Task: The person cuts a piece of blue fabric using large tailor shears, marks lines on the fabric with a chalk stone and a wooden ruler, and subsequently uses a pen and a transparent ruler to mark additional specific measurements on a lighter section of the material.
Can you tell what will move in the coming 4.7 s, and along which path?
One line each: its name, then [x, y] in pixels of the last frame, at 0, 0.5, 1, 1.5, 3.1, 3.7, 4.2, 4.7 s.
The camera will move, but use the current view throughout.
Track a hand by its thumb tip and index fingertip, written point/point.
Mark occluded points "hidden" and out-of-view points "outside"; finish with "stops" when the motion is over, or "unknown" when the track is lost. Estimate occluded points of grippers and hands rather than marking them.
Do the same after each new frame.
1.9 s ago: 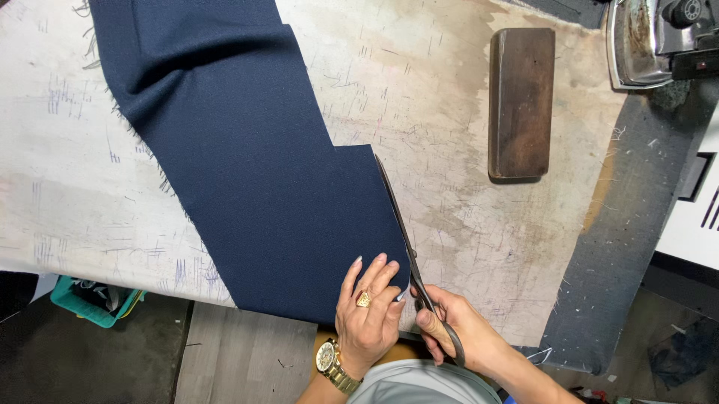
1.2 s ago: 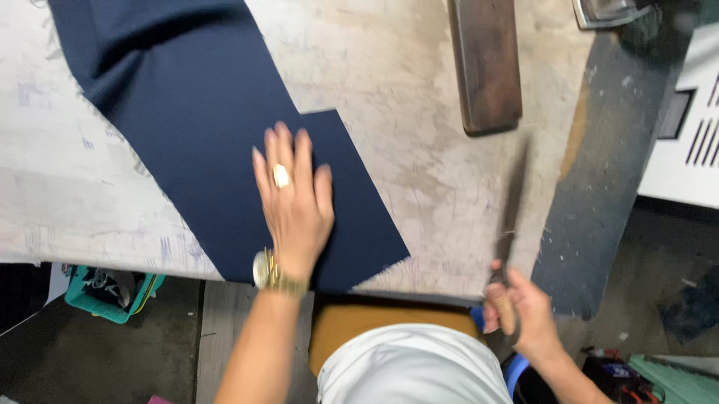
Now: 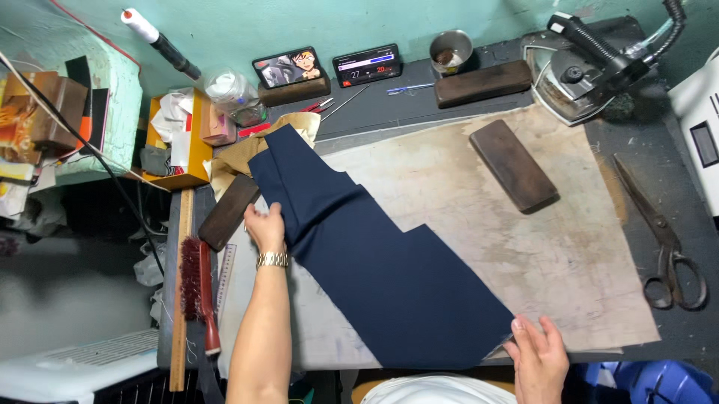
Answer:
navy blue fabric piece: [365, 252] [326, 209] [330, 277] [343, 277] stops
wooden ruler: [181, 286] [181, 286] [181, 286] [181, 286] [181, 286] [185, 282] [227, 269] [279, 252]
pink tailor's chalk: hidden hidden hidden hidden hidden hidden [225, 122] [343, 201]
left hand: [276, 204]/[252, 206] [177, 152]/[178, 176] [205, 318]/[200, 322] [366, 273]/[359, 250] [272, 359]/[273, 349] [204, 359]/[184, 352] unknown
right hand: [517, 323]/[539, 317] [493, 253]/[495, 263] [479, 259]/[498, 245] [399, 278]/[403, 263] [532, 172]/[536, 184] [263, 158]/[273, 160] [219, 141]/[233, 143] [352, 197]/[345, 202]

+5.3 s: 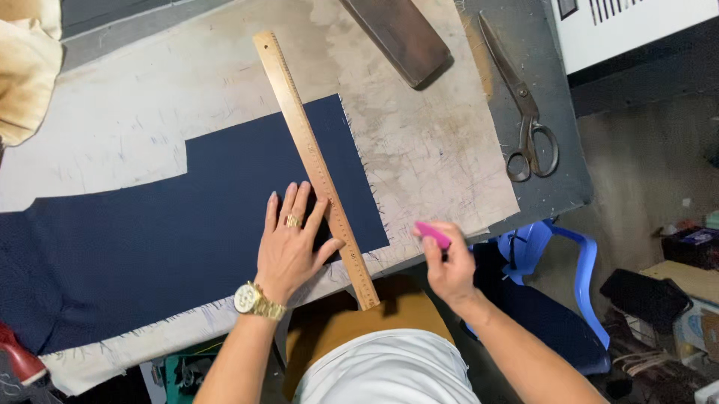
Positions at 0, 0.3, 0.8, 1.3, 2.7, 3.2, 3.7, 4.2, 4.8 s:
wooden ruler: [316, 171] [341, 150] [342, 150] [345, 152] [342, 146] [339, 148] [342, 149] [333, 167] [151, 98]
pink tailor's chalk: [433, 235] [392, 276] [415, 252] [432, 176] [354, 99] [340, 85] [375, 194] [424, 265] [256, 233]
left hand: [343, 236]/[326, 196] [370, 226]/[347, 175] [367, 220]/[348, 170] [369, 221]/[351, 170] [367, 217]/[350, 169] [366, 216]/[349, 169] [367, 218]/[351, 168] [362, 238]/[354, 203] [239, 241]/[243, 217]
right hand: [423, 234]/[419, 229] [387, 281]/[390, 278] [418, 253]/[405, 253] [431, 180]/[424, 190] [354, 101]/[354, 100] [338, 86]/[335, 80] [376, 202]/[373, 197] [427, 269]/[423, 260] [278, 243]/[276, 229]

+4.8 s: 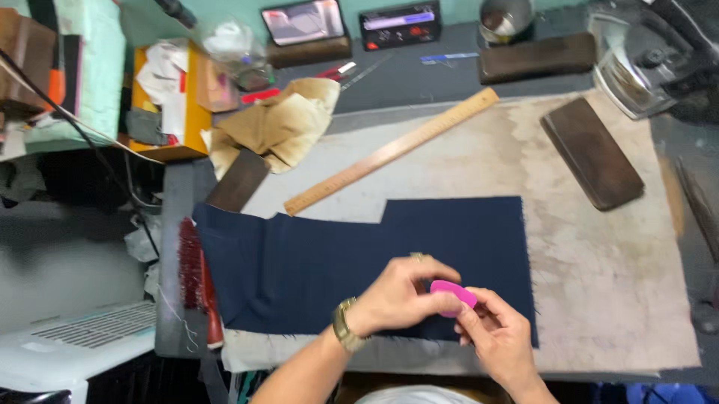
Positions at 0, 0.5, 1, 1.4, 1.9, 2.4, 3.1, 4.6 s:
navy blue fabric piece: [365, 267] [365, 267] [365, 267] [365, 267] [382, 270] stops
large tailor shears: [705, 230] [705, 230] outside [685, 345] outside outside outside outside
pink tailor's chalk: [453, 295] [227, 85] hidden hidden hidden hidden hidden hidden
left hand: [459, 300]/[458, 280] [218, 89]/[212, 95] [297, 190]/[298, 172] [493, 347]/[505, 333] [521, 358]/[522, 328] [525, 347]/[534, 345] stops
right hand: [460, 308]/[457, 295] [656, 244]/[679, 229] outside [683, 399]/[683, 391] outside outside outside outside

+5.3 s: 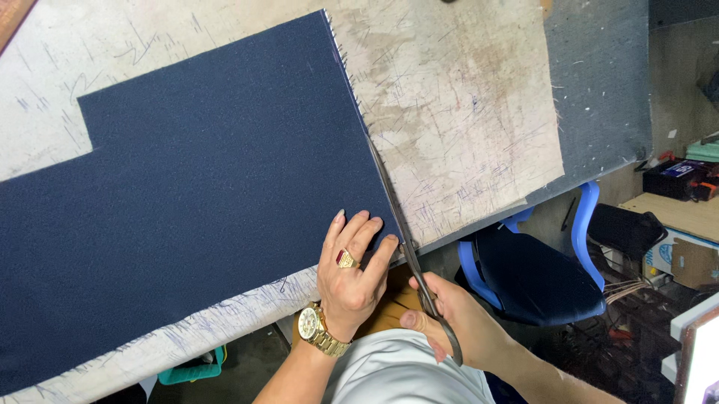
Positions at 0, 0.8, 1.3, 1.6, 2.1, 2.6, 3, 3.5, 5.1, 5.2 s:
navy blue fabric piece: [129, 236] [133, 232] [132, 233] [133, 239] [133, 237] [135, 239] [118, 247] [118, 247] [265, 308] [187, 384]
large tailor shears: [409, 249] [403, 222] [393, 197] [391, 183] [385, 171] [383, 161] [534, 132] [546, 31] stops
left hand: [383, 247]/[392, 238] [380, 258]/[388, 245] [379, 262]/[386, 248] [378, 258]/[382, 249] [381, 258]/[386, 243] [378, 260]/[385, 252] [408, 163]/[415, 126] [214, 300]/[215, 280] outside outside
right hand: [398, 316]/[406, 305] [395, 297]/[395, 273] [377, 264]/[383, 257] [379, 254]/[381, 240] [374, 246]/[389, 242] [367, 220]/[381, 225] [504, 186]/[504, 201] [526, 126]/[543, 86] unknown

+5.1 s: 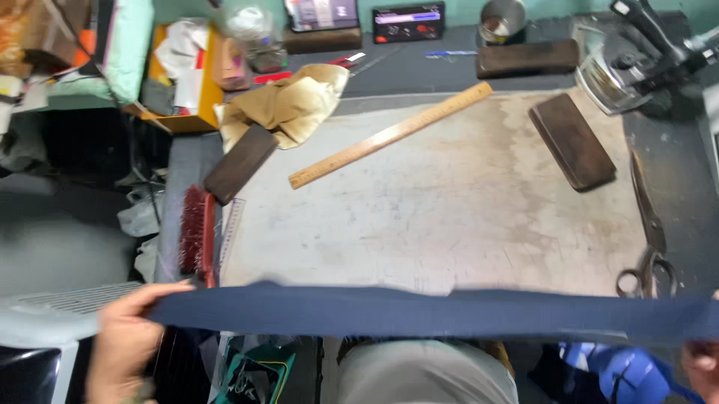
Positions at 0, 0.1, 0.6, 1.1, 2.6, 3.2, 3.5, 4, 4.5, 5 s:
navy blue fabric piece: [421, 312] [403, 304] [410, 247] [419, 255] [401, 236] [401, 236] [401, 236] [439, 245] [410, 248] [429, 242]
wooden ruler: [391, 135] [391, 135] [391, 135] [391, 135] [391, 135] [391, 135] [395, 133] [400, 161] [438, 228] [483, 232]
pink tailor's chalk: hidden hidden hidden hidden [241, 78] [393, 223] [524, 228] [575, 250] [556, 322] [632, 264]
left hand: [165, 330]/[195, 286] [167, 302]/[185, 270] [261, 235]/[245, 228] [254, 247]/[238, 239] [237, 73]/[229, 74] [383, 188]/[386, 193] [373, 156]/[366, 139] [379, 208]/[374, 208] [458, 274]/[450, 271] [504, 265]/[497, 263]

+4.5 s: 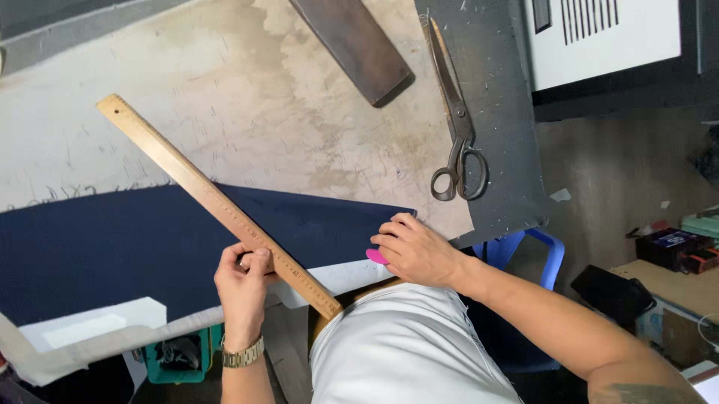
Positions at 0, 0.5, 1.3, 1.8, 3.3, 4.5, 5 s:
navy blue fabric piece: [174, 252] [185, 245] [189, 262] [204, 252] stops
wooden ruler: [219, 205] [265, 199] [239, 258] [235, 270] [301, 192] stops
pink tailor's chalk: [377, 257] [437, 180] [424, 225] [442, 137] [448, 136] [447, 130] [447, 128]
left hand: [261, 249]/[254, 246] [300, 229]/[295, 227] [299, 255]/[285, 251] [273, 268]/[272, 250] [302, 194]/[292, 207] stops
right hand: [382, 260]/[382, 250] [428, 184]/[430, 178] [415, 233]/[408, 234] [425, 154]/[420, 154] [444, 125]/[443, 129] stops

